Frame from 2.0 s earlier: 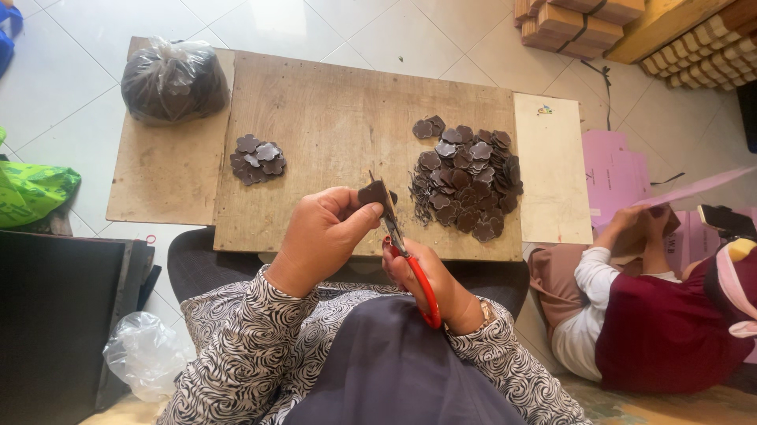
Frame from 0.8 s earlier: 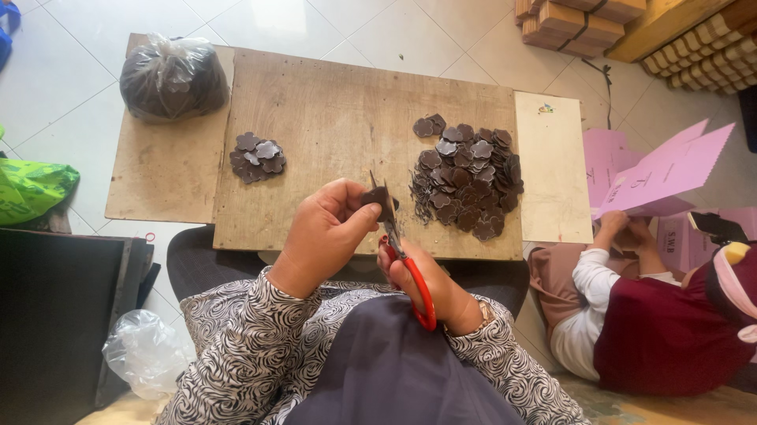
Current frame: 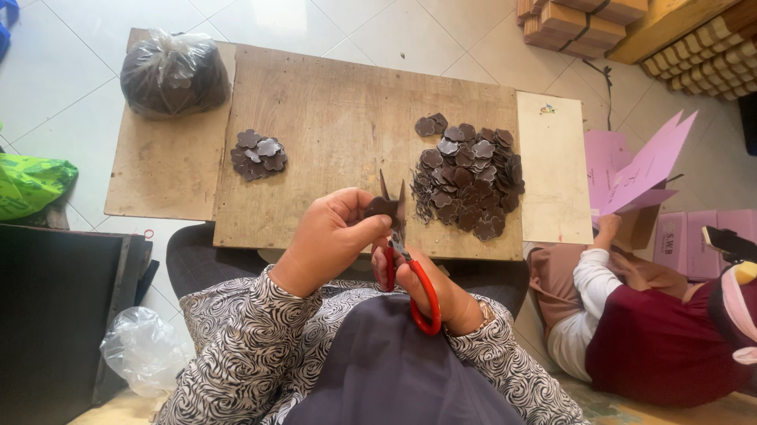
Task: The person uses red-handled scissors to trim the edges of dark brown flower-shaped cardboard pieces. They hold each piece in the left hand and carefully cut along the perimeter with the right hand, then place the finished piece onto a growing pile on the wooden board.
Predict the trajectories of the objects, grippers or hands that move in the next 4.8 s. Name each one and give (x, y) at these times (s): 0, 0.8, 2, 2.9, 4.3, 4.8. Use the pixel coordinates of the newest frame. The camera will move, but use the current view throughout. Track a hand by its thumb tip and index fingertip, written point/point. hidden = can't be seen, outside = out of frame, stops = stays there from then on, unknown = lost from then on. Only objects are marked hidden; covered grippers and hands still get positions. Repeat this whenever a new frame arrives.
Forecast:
left hand: (384, 219)/(384, 217) (384, 213)/(382, 210) (374, 220)/(373, 218) (375, 218)/(370, 206) (379, 219)/(370, 208) (385, 216)/(384, 214)

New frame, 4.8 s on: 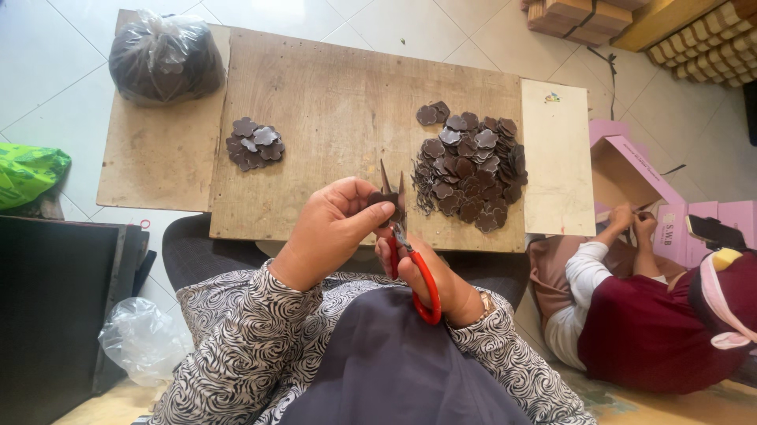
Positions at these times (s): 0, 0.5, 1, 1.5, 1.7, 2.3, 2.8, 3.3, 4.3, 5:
dark brown flower-shaped cardboard piece: (383, 207) (391, 211) (392, 211) (388, 207) (386, 207) (383, 204) (372, 204) (366, 200) stops
left hand: (386, 207)/(385, 206) (391, 213)/(388, 213) (388, 211)/(387, 211) (386, 209)/(386, 207) (385, 208)/(384, 207) (377, 201)/(382, 201) (371, 196)/(376, 200) (369, 197)/(370, 201) (369, 200)/(371, 202) (369, 206)/(366, 194)
right hand: (407, 265)/(374, 249) (402, 258)/(381, 254) (407, 260)/(382, 258) (400, 253)/(390, 263) (402, 252)/(390, 260) (400, 252)/(392, 259) (394, 251)/(391, 260) (393, 249)/(392, 259) (391, 251)/(392, 264) (389, 255)/(386, 263)

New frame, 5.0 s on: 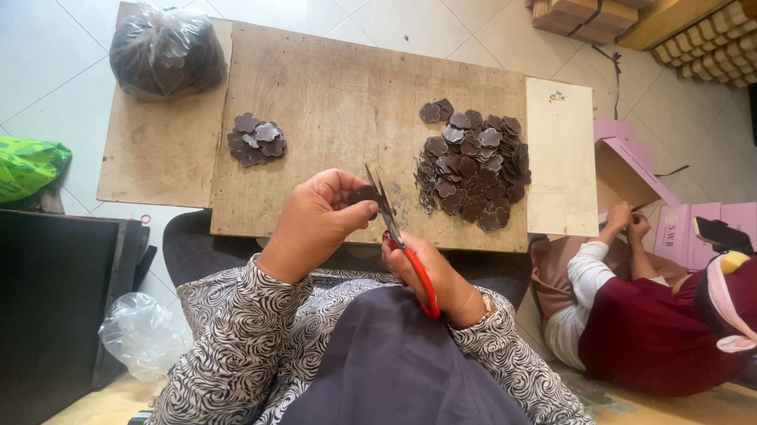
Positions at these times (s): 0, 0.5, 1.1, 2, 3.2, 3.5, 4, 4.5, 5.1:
left hand: (371, 205)/(368, 192) (370, 203)/(365, 185) (377, 208)/(378, 206) (372, 198)/(377, 198) (368, 200)/(377, 204) (371, 206)/(378, 206) (369, 210)/(368, 213) (369, 211)/(368, 212) (377, 207)/(380, 202)

